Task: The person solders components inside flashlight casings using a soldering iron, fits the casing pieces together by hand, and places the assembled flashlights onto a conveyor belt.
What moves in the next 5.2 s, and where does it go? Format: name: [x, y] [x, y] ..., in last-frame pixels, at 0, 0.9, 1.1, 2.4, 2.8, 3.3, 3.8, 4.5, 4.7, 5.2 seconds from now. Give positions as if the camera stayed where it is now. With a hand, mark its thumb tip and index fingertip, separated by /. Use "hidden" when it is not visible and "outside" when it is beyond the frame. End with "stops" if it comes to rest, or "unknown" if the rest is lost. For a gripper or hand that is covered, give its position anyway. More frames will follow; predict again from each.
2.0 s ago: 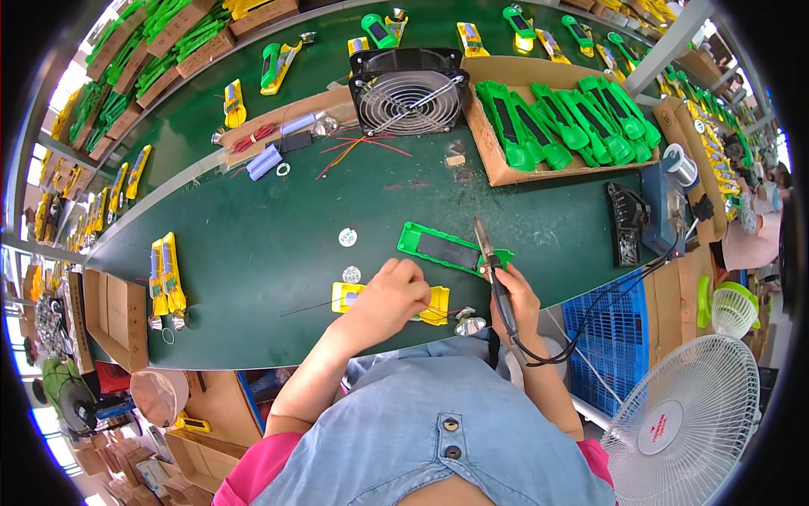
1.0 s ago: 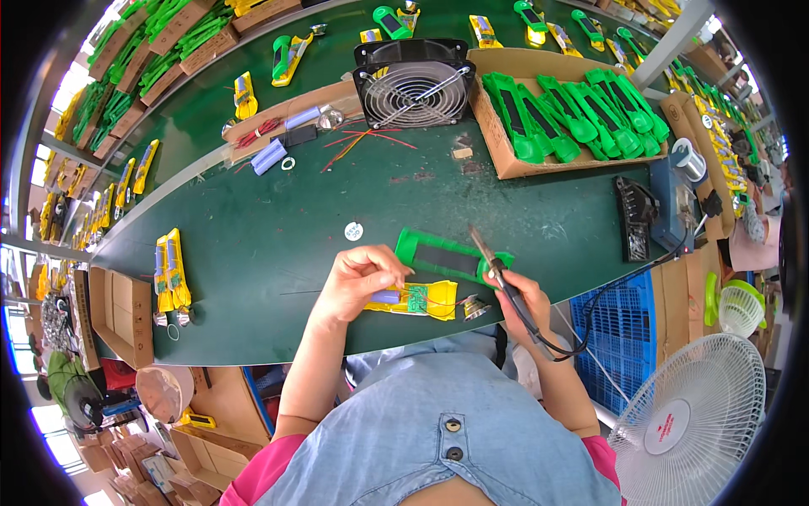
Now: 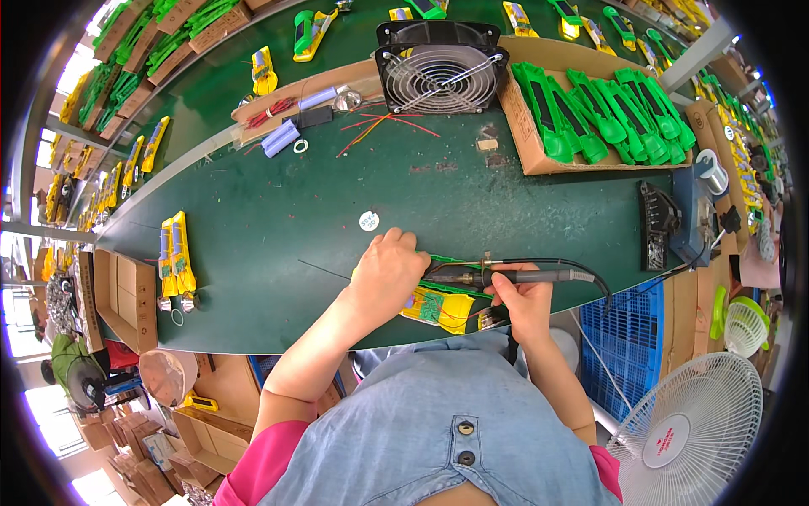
soldering iron: [506, 276] [541, 285] [534, 290] [513, 276] [537, 303] [525, 284] [532, 297] [472, 293] [491, 273] [523, 328]
green flashlight casing half: [455, 276] [466, 277] [464, 277] [442, 265] [426, 268] [430, 266] [430, 266] [430, 266] [433, 250] [436, 242]
yellow flashlight casing with battery and circuit board: [415, 304] [415, 304] [415, 304] [415, 304] [415, 304] [415, 304] [415, 304] [412, 296] [424, 286] [424, 279]
left hand: [409, 274]/[415, 269] [405, 276]/[411, 272] [406, 274]/[409, 271] [449, 302]/[450, 296] [434, 278]/[437, 278] [433, 275]/[436, 276] [434, 274]/[436, 276] [431, 283]/[436, 275] [427, 289]/[426, 282] [433, 296]/[431, 292]
right hand: [498, 275]/[498, 267] [521, 305]/[543, 280] [514, 308]/[537, 281] [495, 295]/[509, 259] [511, 307]/[526, 285] [514, 286]/[520, 274] [521, 297]/[526, 282] [451, 334]/[476, 279] [469, 313]/[486, 256] [505, 328]/[514, 309]

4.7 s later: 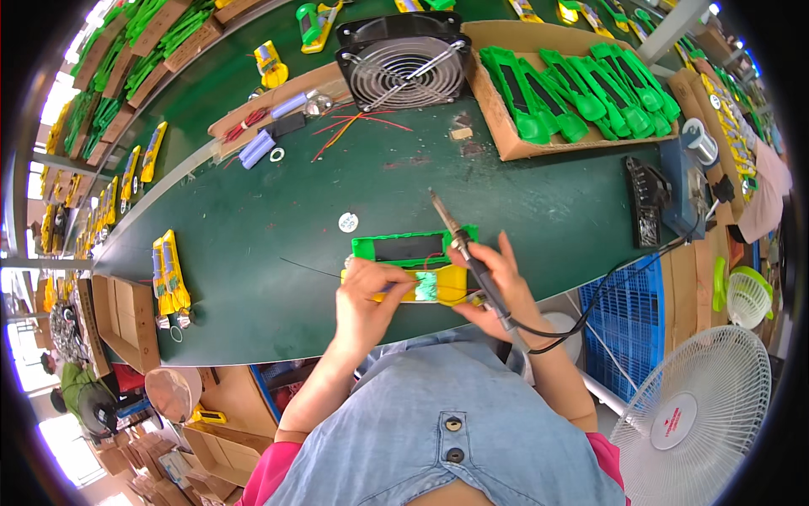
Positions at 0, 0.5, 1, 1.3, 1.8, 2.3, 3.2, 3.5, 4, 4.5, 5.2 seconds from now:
soldering iron: [475, 264] [513, 318] [515, 309] [513, 306] [526, 303] [525, 311] [520, 314] [519, 316] [518, 313] [515, 311] [564, 291]
green flashlight casing half: [413, 247] [417, 238] [417, 238] [417, 238] [417, 238] [417, 238] [417, 238] [417, 238] [417, 238] [417, 238] [421, 231]
left hand: [412, 286]/[410, 279] [419, 292]/[416, 288] [422, 287]/[416, 287] [422, 287]/[416, 288] [418, 284]/[416, 282] [418, 282]/[413, 279] [422, 292]/[427, 285] [421, 294]/[421, 293] [420, 295]/[419, 294] [420, 295]/[420, 292] [394, 251]/[401, 233]
right hand: [457, 307]/[468, 248] [495, 319]/[502, 299] [503, 310]/[517, 293] [501, 309]/[513, 292] [519, 306]/[530, 287] [516, 311]/[528, 295] [507, 315]/[519, 299] [509, 317]/[518, 300] [506, 315]/[514, 300] [504, 312]/[513, 297] [563, 296]/[571, 278]

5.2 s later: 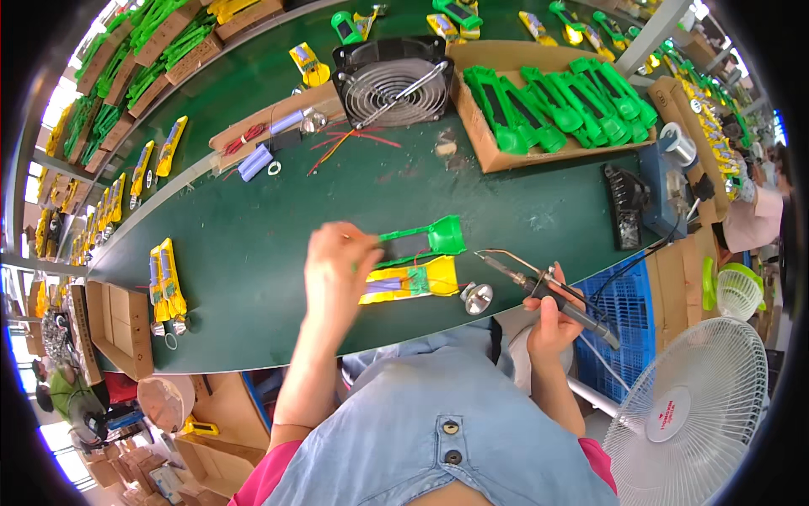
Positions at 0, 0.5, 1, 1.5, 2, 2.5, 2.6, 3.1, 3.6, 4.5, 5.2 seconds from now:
soldering iron: [546, 295] [635, 173] [637, 135] [645, 142] [474, 251] [494, 268] [496, 265] [490, 269] [493, 282] [473, 269] [505, 273]
green flashlight casing half: [407, 243] [403, 290] [244, 66] [264, 79] stops
yellow flashlight casing with battery and circuit board: [402, 282] [393, 279] [250, 68] [274, 83] stops
green flashlight casing half: hidden hidden hidden [619, 103] [434, 240] [443, 241] [445, 240] [436, 247] [424, 269] [420, 272] [428, 271]
yellow flashlight casing with battery and circuit board: [172, 277] [172, 277] [172, 277] [172, 277] [188, 278] [385, 291] [394, 288] [380, 291] stops
left hand: [381, 263]/[388, 245] [379, 309]/[360, 297] [263, 86]/[239, 87] [167, 233]/[161, 233] [202, 263]/[183, 224] [349, 263]/[335, 264] [360, 265]/[352, 262] [435, 270]/[438, 262] [380, 269]/[382, 268] [383, 272]/[383, 273] [383, 274]/[383, 275]
right hand: [545, 299]/[553, 283] [613, 164]/[625, 147] [623, 135]/[631, 101] [629, 140]/[637, 111] [474, 265]/[475, 240] [495, 270]/[494, 254] [497, 269]/[495, 254] [486, 276]/[489, 258] [479, 284]/[486, 268] [463, 271]/[466, 262] [487, 296]/[505, 261]

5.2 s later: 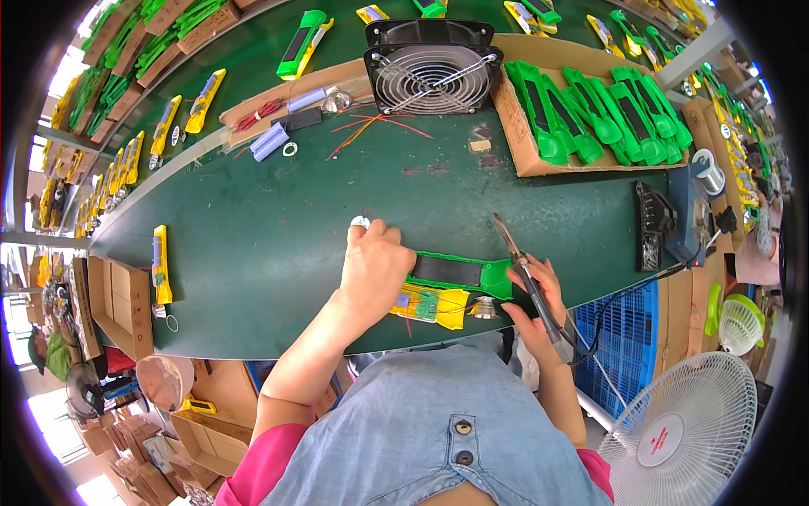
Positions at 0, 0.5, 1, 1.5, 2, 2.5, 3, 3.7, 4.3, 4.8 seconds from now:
soldering iron: [530, 281] [527, 275] [502, 266] [534, 280] [522, 276] [537, 298] [467, 287] [517, 323] [523, 318] [531, 313]
green flashlight casing half: [453, 272] [457, 271] [426, 264] [414, 264] [432, 232] stops
yellow flashlight casing with battery and circuit board: [410, 301] [410, 301] [410, 301] [410, 301] [410, 301] [410, 301] [412, 298] [420, 273] stops
left hand: [402, 267]/[402, 269] [428, 286]/[436, 280] [446, 289]/[448, 285] [425, 274]/[430, 272] [424, 273]/[428, 271] [423, 274]/[427, 272] [418, 282]/[422, 276] [432, 286]/[432, 280] [429, 283]/[426, 282] [429, 280]/[427, 279]
right hand: [507, 302]/[531, 269] [507, 298]/[527, 265] [488, 288]/[502, 249] [520, 288]/[525, 270] [504, 280]/[508, 266] [514, 296]/[518, 279] [450, 327]/[472, 274] [494, 323]/[506, 312] [509, 313]/[520, 302] [521, 311]/[530, 296]

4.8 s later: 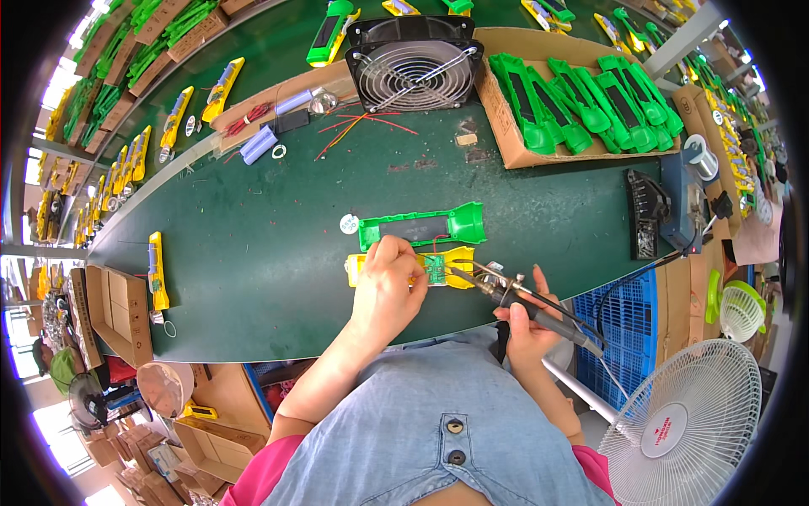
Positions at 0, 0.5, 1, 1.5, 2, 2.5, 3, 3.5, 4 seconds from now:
soldering iron: [525, 306] [522, 314] [519, 312] [524, 311] [519, 311] [533, 304] [595, 278] [636, 155] [613, 123]
green flashlight casing half: [421, 228] [421, 228] [421, 228] [421, 228] [421, 228] [421, 228] [415, 222] [394, 195] [311, 27]
yellow flashlight casing with battery and circuit board: [410, 269] [410, 269] [410, 269] [410, 269] [410, 269] [410, 269] [410, 269] [407, 222] [322, 27]
left hand: [420, 276]/[418, 275] [422, 283]/[417, 279] [378, 289]/[386, 273] [420, 293]/[427, 284] [421, 293]/[424, 284] [420, 294]/[423, 285] [361, 218]/[371, 198] [375, 238]/[346, 216] [341, 59]/[304, 45]
right hand: [514, 304]/[523, 288] [512, 313]/[524, 302] [507, 312]/[517, 299] [514, 308]/[519, 298] [505, 307]/[511, 297] [527, 299]/[534, 286] [588, 281]/[601, 264] [616, 155]/[639, 129] [598, 130]/[603, 87]

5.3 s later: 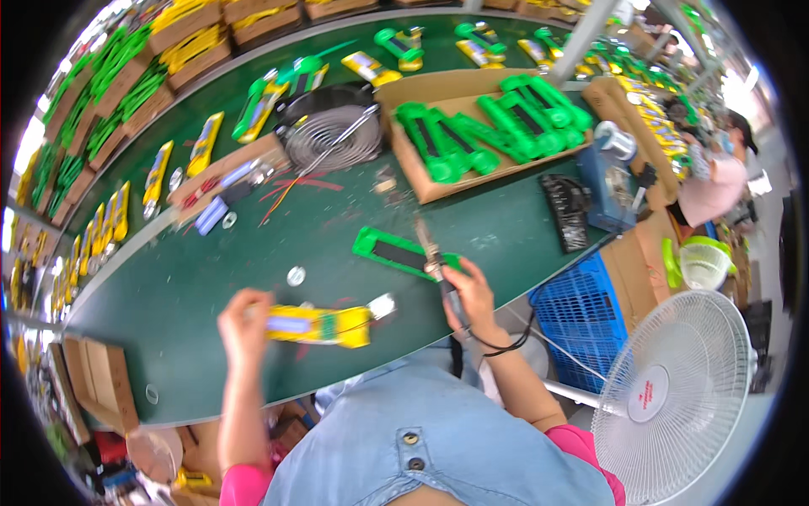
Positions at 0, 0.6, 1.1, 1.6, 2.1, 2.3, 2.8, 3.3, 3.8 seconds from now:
soldering iron: [444, 281] [449, 282] [440, 290] [441, 323] [437, 298] [437, 297] [438, 297] [456, 307] [458, 298]
green flashlight casing half: [404, 256] [402, 257] [391, 263] [385, 303] [386, 303] [388, 304] [388, 302] [391, 303] [396, 303]
yellow flashlight casing with battery and circuit board: [313, 325] [349, 330] stops
left hand: [263, 298]/[262, 300] [390, 317]/[392, 303] [360, 315]/[361, 309] [337, 304]/[340, 298] [347, 306]/[350, 307] [348, 305]/[350, 305] [347, 305]/[348, 305] [347, 304]/[346, 305] [374, 313]/[380, 299]
right hand: [450, 286]/[443, 268] [451, 287]/[451, 273] [441, 301]/[436, 279] [428, 328]/[427, 306] [431, 297]/[432, 287] [428, 298]/[430, 289] [430, 301]/[430, 289] [443, 321]/[457, 297] [445, 323]/[457, 290]

